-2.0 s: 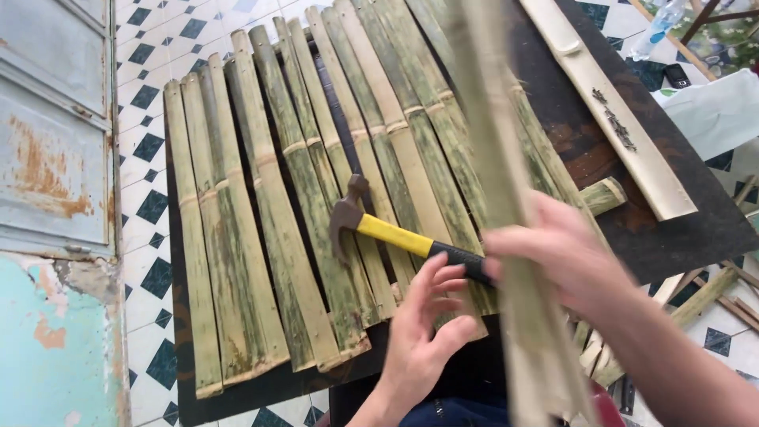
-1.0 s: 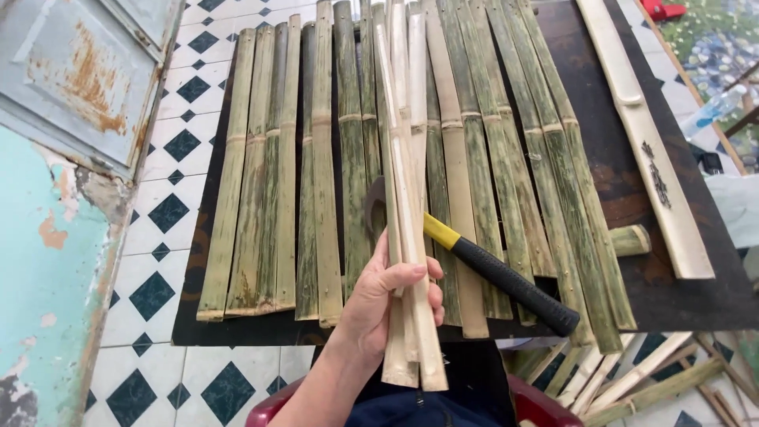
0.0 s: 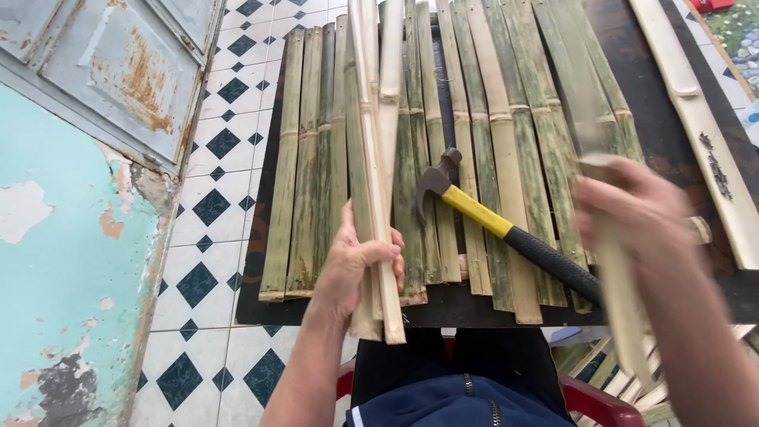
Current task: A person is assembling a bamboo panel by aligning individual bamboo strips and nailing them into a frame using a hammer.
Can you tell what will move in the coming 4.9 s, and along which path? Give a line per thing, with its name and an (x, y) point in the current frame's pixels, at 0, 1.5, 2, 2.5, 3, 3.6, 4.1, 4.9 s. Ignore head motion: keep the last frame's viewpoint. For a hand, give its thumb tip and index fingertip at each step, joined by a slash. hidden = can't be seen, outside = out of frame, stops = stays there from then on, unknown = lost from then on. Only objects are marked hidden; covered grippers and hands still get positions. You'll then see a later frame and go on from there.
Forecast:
bundle of split bamboo strips: (374, 160) (322, 165) stops
narrow bamboo strip: hidden hidden (307, 157) (324, 164) (312, 187) (307, 179) (476, 197) (415, 191)
green bamboo strip: (602, 190) (358, 149) (525, 151) hidden hidden hidden hidden hidden
left hand: (399, 253)/(369, 191) (375, 251)/(366, 242) (412, 254)/(400, 221) (344, 252)/(322, 228) (317, 251)/(315, 219) (351, 231)/(338, 215) (386, 235)/(389, 215) (430, 242)/(431, 214)
right hand: (580, 187)/(593, 169) (356, 175)/(377, 130) (488, 158)/(498, 123) unknown

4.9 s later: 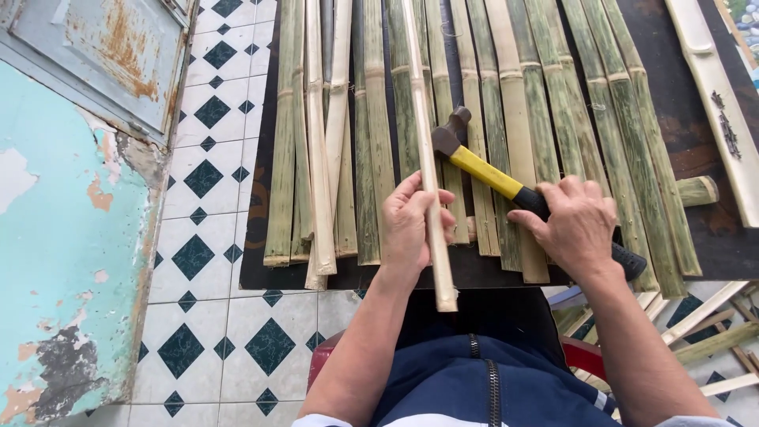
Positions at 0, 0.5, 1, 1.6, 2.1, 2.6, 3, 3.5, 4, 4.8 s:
claw hammer with yellow and black handle: (522, 196) (574, 165) (596, 161) stops
narrow bamboo strip: (425, 142) (445, 116) (461, 105) (461, 118) (463, 116) (466, 114) (464, 115) (467, 114) (462, 114) (465, 125)
left hand: (438, 197)/(438, 170) (450, 162)/(439, 134) (466, 146)/(458, 120) (448, 162)/(450, 164) (465, 166)/(457, 140) (469, 156)/(463, 132) (463, 150)/(456, 127) (473, 148)/(470, 126) (462, 166)/(458, 130) (463, 170)/(458, 132)
right hand: (512, 211)/(540, 187) (562, 185)/(592, 184) (584, 172)/(614, 173) (583, 176)/(616, 163) (467, 257)/(477, 219) (480, 238)/(473, 216) (470, 231)/(480, 193) (469, 230)/(476, 199) (467, 222)/(481, 192) (472, 205)/(475, 177)

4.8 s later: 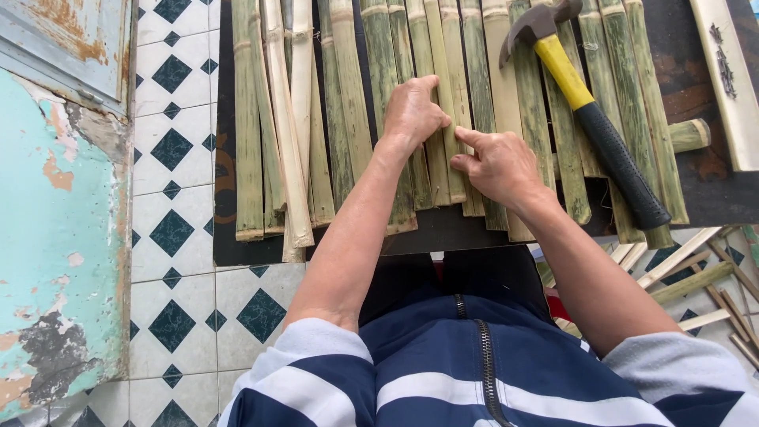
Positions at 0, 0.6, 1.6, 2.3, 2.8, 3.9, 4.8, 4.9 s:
bundle of split bamboo strips: (289, 89) (289, 89) (289, 89) (280, 88) (258, 97) (264, 99) (290, 88) (294, 89)
narrow bamboo strip: (444, 71) (446, 68) (452, 59) (333, 80) (318, 81) (361, 75) (349, 58) (361, 60)
left hand: (444, 123)/(437, 80) (416, 167)/(424, 150) (441, 214)/(436, 175) (319, 189)/(273, 154) (258, 188)/(247, 145) (316, 177)/(277, 134) (328, 160)/(282, 114) (329, 165)/(285, 117)
right hand: (454, 162)/(457, 131) (572, 108)/(596, 87) (456, 144)/(454, 122) (361, 168)/(356, 154) (329, 169)/(336, 152) (328, 187)/(351, 150) (326, 201)/(344, 155) (335, 204)/(350, 152)

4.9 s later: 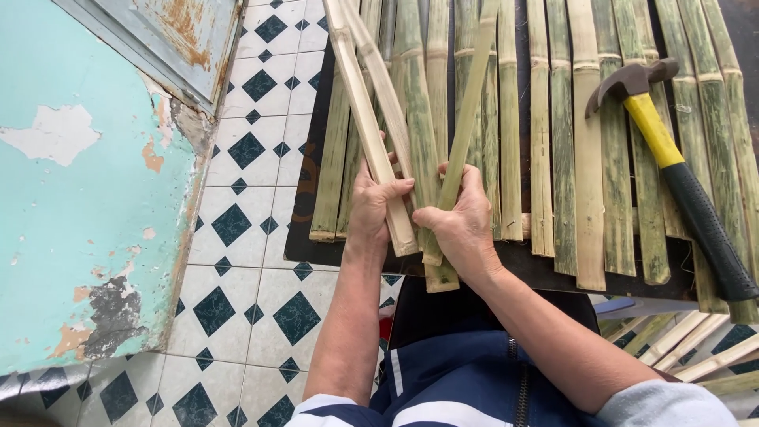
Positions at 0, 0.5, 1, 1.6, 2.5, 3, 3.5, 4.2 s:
bundle of split bamboo strips: (397, 113) (445, 103) (532, 97) (725, 110) (725, 143) (740, 145) (711, 131) (721, 130)
narrow bamboo strip: (472, 95) (508, 85) (574, 81) (733, 117) outside hidden hidden hidden
left hand: (415, 183)/(382, 136) (458, 177)/(426, 128) (548, 175)/(509, 96) (709, 188)/(691, 139) (736, 211)/(702, 179) (721, 233)/(715, 190) (687, 196)/(677, 179) (730, 203)/(692, 169)
right hand: (417, 218)/(438, 174) (457, 219)/(475, 161) (527, 221)/(569, 111) (701, 228)/(746, 150) outside outside (708, 238)/(726, 187) (718, 246)/(734, 191)

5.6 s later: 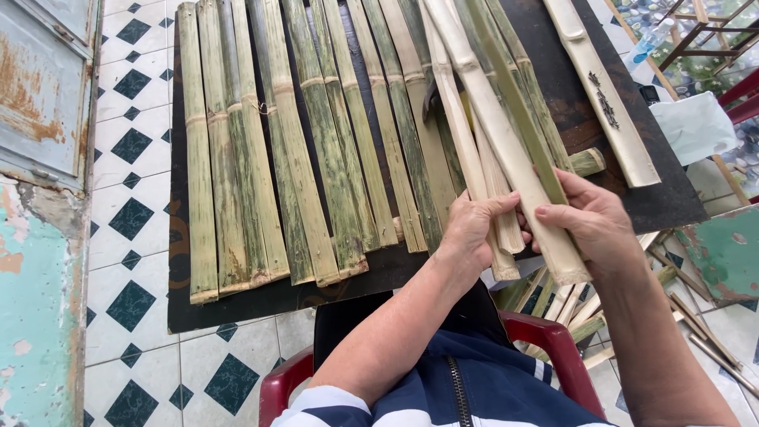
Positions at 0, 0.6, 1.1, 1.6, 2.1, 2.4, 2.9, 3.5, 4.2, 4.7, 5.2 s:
bundle of split bamboo strips: (492, 119) (478, 129) (363, 135) (346, 112) (358, 28) (356, 60) (354, 67) (354, 70) (351, 58) stops
narrow bamboo strip: (522, 113) (507, 105) hidden hidden hidden hidden hidden (353, 88) (355, 76) (359, 77) (352, 83)
left hand: (521, 198)/(499, 190) (509, 202)/(491, 179) (438, 185)/(430, 172) (421, 150)/(448, 151) (291, 120)/(281, 80) (275, 117)/(241, 53) (264, 115)/(262, 90) (313, 121)/(291, 76) (313, 107)/(300, 68) (301, 107)/(297, 81) (255, 77)/(230, 57)
right hand: (535, 212)/(534, 167) (520, 207)/(522, 154) (447, 191)/(429, 150) (443, 195)/(426, 165) (509, 17)/outside (504, 25)/(467, 13) (467, 44)/(430, 24) (408, 73)/(394, 40) (393, 74)/(386, 46) (389, 69)/(384, 73) (408, 27)/(416, 18)

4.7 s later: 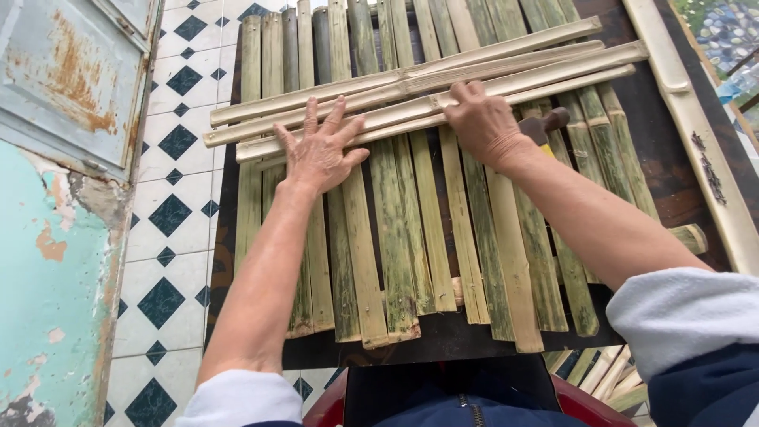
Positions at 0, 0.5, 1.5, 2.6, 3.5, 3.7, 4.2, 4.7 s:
claw hammer with yellow and black handle: (543, 140) (543, 140) (543, 140) (588, 218) (602, 274) (612, 279) (621, 269) (635, 274)
bundle of split bamboo strips: (421, 95) (422, 94) (433, 92) (434, 104) (442, 140) stops
narrow bamboo strip: (433, 120) (425, 126) (425, 126) (428, 138) (431, 174) stops
left hand: (367, 147)/(365, 117) (326, 117)/(299, 89) (390, 91)/(364, 59) (435, 111)/(413, 82) (440, 159)/(421, 118) (445, 161)/(432, 119) (432, 173)/(419, 127) (420, 174)/(410, 125)
right hand: (464, 111)/(457, 114) (491, 68)/(500, 58) (490, 53)/(506, 19) (578, 228)/(602, 226) (597, 287)/(598, 286) (603, 290)/(600, 284) (617, 286)/(622, 261) (640, 246)/(650, 221)

